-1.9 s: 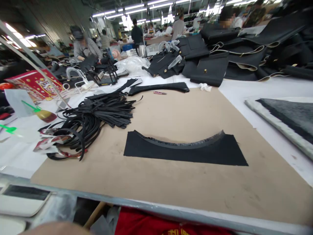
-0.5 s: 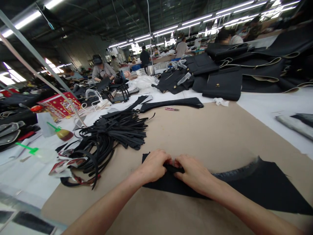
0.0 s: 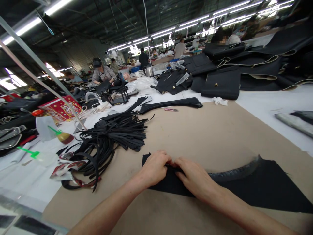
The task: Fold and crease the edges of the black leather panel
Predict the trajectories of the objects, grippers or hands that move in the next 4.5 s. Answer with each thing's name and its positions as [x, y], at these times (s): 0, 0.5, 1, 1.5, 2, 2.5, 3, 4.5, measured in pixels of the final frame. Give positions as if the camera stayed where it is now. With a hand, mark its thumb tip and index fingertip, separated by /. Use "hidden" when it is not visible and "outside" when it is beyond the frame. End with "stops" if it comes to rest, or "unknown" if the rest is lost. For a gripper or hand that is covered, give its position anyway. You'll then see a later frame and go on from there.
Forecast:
left hand: [164, 166]/[173, 168] [165, 166]/[173, 170] [166, 172]/[177, 171] [162, 185]/[178, 172] [165, 182]/[174, 171] [158, 172]/[168, 166] [184, 180]/[193, 174] [193, 190]/[204, 180]
right hand: [180, 171]/[174, 169] [183, 173]/[176, 173] [185, 174]/[178, 176] [191, 176]/[184, 177] [191, 176]/[184, 180] [192, 177]/[185, 179] [198, 182]/[191, 175] [220, 184]/[218, 187]

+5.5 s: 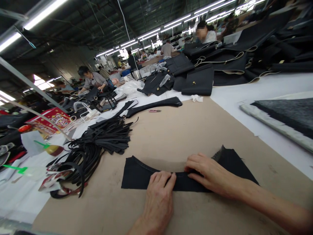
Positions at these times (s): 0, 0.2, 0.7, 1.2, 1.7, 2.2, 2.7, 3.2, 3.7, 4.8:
black leather panel with curved edge: [182, 183] [181, 184] [181, 187] [174, 190] [175, 188] [176, 188] [177, 187] [179, 186] [180, 186] [184, 189]
left hand: [166, 188]/[178, 175] [168, 184]/[178, 175] [177, 192]/[185, 181] [177, 184]/[183, 178] [178, 181]/[187, 178] [179, 181]/[188, 178] [183, 185]/[193, 179] [186, 190]/[196, 174] [189, 191]/[199, 175] [205, 186]/[213, 174]
right hand: [190, 174]/[188, 175] [190, 176]/[188, 177] [188, 178]/[188, 180] [188, 180]/[185, 179] [194, 176]/[189, 179] [196, 178]/[191, 174] [199, 177]/[197, 179] [205, 176]/[204, 180] [206, 176]/[205, 178] [219, 172]/[219, 174]

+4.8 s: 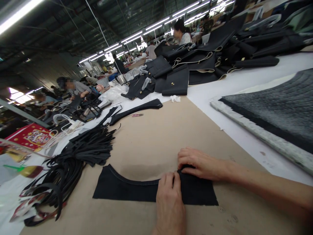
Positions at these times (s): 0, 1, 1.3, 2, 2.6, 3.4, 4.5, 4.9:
left hand: [172, 186]/[179, 173] [178, 172]/[183, 169] [179, 171]/[184, 168] [179, 172]/[185, 166] [183, 169]/[187, 168] [182, 164]/[188, 162] [190, 166]/[194, 166] [182, 160]/[186, 162]
right hand: [183, 171]/[182, 173] [188, 165]/[184, 166] [192, 163]/[185, 164] [193, 165]/[188, 164] [201, 159]/[192, 156] [198, 165]/[195, 164] [201, 167]/[199, 165] [200, 168]/[198, 164]

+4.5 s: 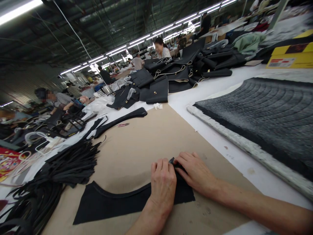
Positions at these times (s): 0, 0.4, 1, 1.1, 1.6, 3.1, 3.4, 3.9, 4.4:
black leather panel with curved edge: [136, 202] [136, 204] [131, 210] [131, 210] [128, 210] [127, 208] [127, 207] [127, 207] [132, 206]
left hand: [168, 168]/[171, 168] [159, 164]/[163, 165] [160, 171]/[164, 170] [159, 177]/[163, 173] [156, 201]/[159, 188] [154, 204]/[157, 186] [155, 203]/[158, 186] [151, 190]/[157, 186] [157, 181]/[161, 182]
right hand: [178, 168]/[175, 167] [177, 168]/[175, 166] [166, 164]/[169, 170] [166, 165]/[169, 171] [164, 170]/[163, 174] [166, 170]/[163, 169] [162, 173]/[161, 180] [170, 179]/[165, 184] [173, 181]/[168, 183]

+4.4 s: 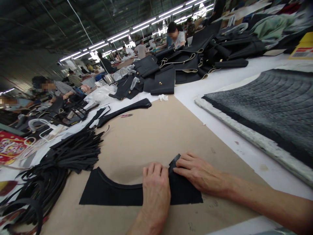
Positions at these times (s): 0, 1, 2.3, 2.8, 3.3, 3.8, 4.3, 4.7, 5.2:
left hand: [164, 172]/[168, 174] [158, 166]/[162, 168] [169, 171]/[171, 168] [169, 171]/[175, 169] [170, 179]/[175, 167] [172, 182]/[176, 166] [173, 181]/[179, 165] [174, 179]/[181, 162] [175, 177]/[182, 158]
right hand: [181, 174]/[175, 175] [181, 173]/[180, 176] [178, 165]/[176, 164] [181, 164]/[175, 166] [182, 164]/[184, 167] [185, 162]/[180, 164] [191, 160]/[180, 162] [195, 159]/[181, 161] [196, 153]/[186, 155]

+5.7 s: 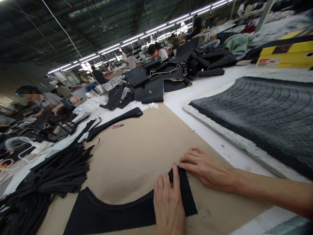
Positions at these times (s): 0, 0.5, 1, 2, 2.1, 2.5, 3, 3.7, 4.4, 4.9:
black leather panel with curved edge: [131, 215] [131, 214] [132, 213] [130, 217] [129, 218] [127, 221] [121, 221] [121, 224] [112, 230] [109, 226]
left hand: [167, 190]/[174, 166] [167, 189]/[174, 167] [167, 186]/[174, 166] [166, 187]/[168, 174] [167, 188]/[168, 174] [154, 193]/[158, 177] [138, 216]/[147, 196] [118, 233]/[123, 207] outside/[110, 213] [87, 231]/[94, 212]
right hand: [191, 169]/[179, 169] [192, 169]/[179, 169] [191, 169]/[181, 170] [190, 164]/[175, 162] [189, 169]/[171, 168] [183, 174]/[166, 178] [173, 183]/[156, 184] [169, 193]/[150, 195] [128, 220]/[111, 222] [125, 221]/[106, 223]

